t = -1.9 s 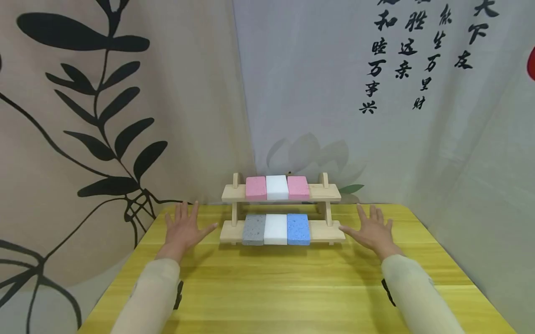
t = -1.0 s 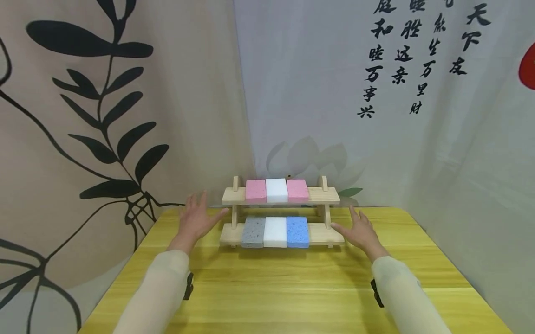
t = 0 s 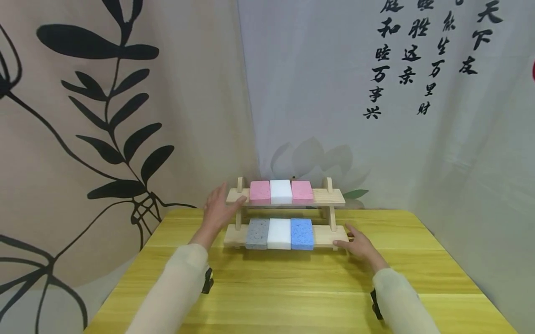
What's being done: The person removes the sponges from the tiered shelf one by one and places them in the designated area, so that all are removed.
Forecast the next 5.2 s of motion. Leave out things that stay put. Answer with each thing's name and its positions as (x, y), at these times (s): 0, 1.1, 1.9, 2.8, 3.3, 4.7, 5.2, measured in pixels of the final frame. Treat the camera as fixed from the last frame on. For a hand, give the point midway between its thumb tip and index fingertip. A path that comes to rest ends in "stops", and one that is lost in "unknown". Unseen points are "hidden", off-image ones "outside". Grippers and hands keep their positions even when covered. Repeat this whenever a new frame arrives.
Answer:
pink sponge: (260, 191) (260, 191) (260, 191) (260, 190) (260, 191) (249, 186) (219, 181)
left hand: (230, 189) (240, 192) (247, 192) (253, 192) (250, 193) (243, 191) (213, 188)

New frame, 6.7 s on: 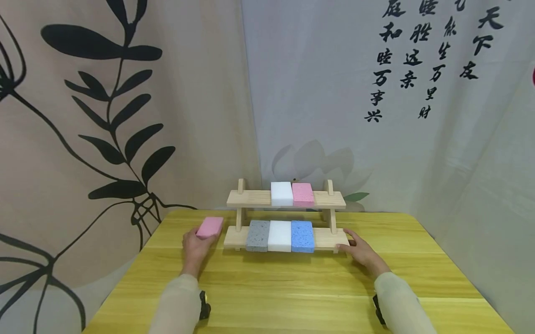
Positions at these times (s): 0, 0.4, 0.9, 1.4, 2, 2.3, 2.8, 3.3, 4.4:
left hand: (203, 233) (204, 237) (203, 237) (201, 224) (217, 203) (229, 197) (247, 194) (264, 193) (278, 196)

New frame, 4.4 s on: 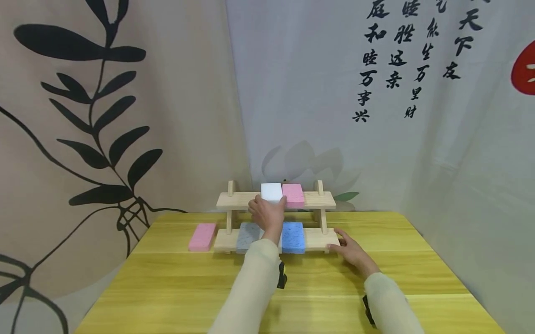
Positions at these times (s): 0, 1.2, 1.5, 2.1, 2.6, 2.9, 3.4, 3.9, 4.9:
white sponge: (272, 193) (259, 186) (252, 181) (227, 176) (199, 178) (185, 185) (173, 203) (170, 216) (173, 231)
left hand: (268, 197) (256, 192) (249, 188) (221, 182) (193, 183) (179, 191) (165, 208) (163, 220) (165, 237)

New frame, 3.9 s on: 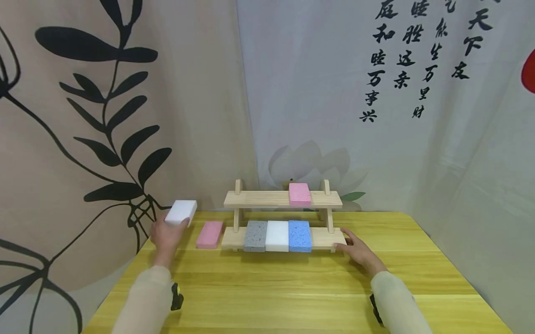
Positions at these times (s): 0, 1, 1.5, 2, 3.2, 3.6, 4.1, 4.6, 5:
white sponge: (181, 212) (184, 228) (187, 230) stops
left hand: (172, 217) (174, 234) (177, 236) (179, 237) (184, 215) (199, 202) (228, 192) (253, 191) (269, 191)

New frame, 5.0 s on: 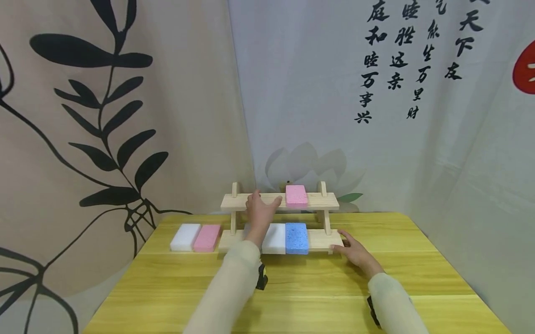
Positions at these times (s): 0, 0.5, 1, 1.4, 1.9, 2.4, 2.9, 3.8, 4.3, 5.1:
pink sponge: (297, 196) (297, 196) (296, 195) (296, 195) (296, 195) (284, 196) (265, 194) (240, 190) (215, 186) (180, 195)
left hand: (266, 193) (284, 196) (293, 198) (294, 200) (291, 201) (279, 200) (258, 198) (232, 196) (206, 193) (170, 200)

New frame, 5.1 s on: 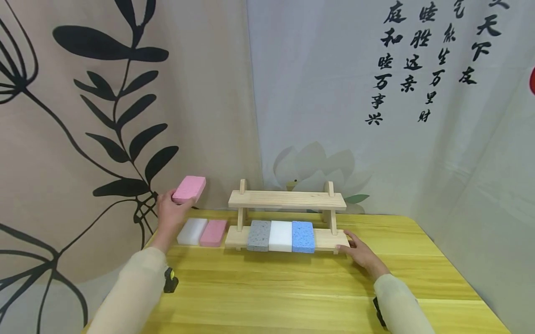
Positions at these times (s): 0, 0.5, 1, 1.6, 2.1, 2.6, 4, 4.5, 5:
pink sponge: (189, 190) (175, 199) (167, 209) (167, 221) (165, 227) (167, 231) hidden (168, 233) (168, 233)
left hand: (180, 194) (166, 204) (158, 213) (158, 226) (156, 232) (157, 236) (173, 213) (202, 211) (229, 217)

